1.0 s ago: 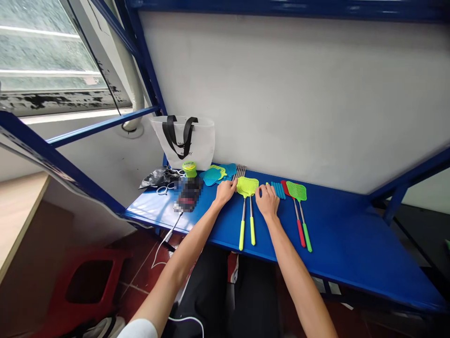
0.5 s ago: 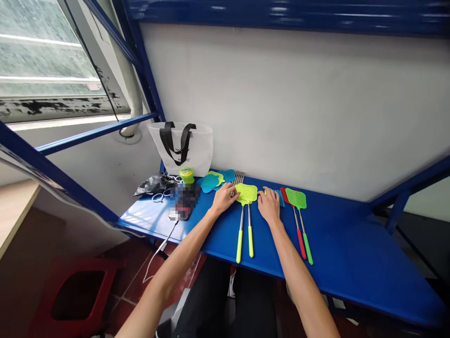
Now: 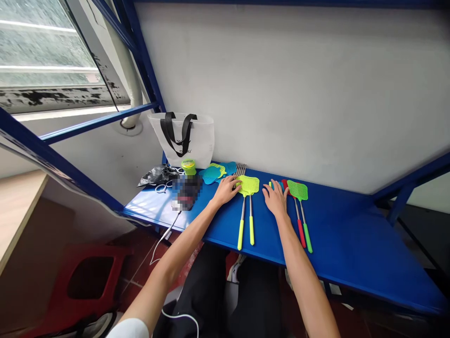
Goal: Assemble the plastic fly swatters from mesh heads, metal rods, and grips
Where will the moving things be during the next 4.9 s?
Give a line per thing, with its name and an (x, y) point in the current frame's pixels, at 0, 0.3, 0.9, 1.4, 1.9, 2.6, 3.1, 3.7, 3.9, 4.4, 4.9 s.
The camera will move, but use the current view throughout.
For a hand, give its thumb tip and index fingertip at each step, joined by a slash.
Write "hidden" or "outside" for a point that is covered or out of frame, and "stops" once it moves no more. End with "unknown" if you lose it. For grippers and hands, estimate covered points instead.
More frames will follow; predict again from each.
pair of yellow-green fly swatters: (247, 207) (247, 207) (247, 207) (247, 207) (247, 207) (247, 207) (255, 205) (265, 199) (300, 203) (309, 210) (308, 207)
right hand: (266, 189)/(263, 186) (268, 189)/(264, 184) (261, 194)/(251, 187) (261, 194)/(251, 190) (269, 193)/(260, 190) (249, 196)/(249, 194) (251, 200)/(247, 194) (262, 192)/(260, 188) (292, 193)/(292, 190) (310, 199)/(309, 199) (308, 196)/(308, 195)

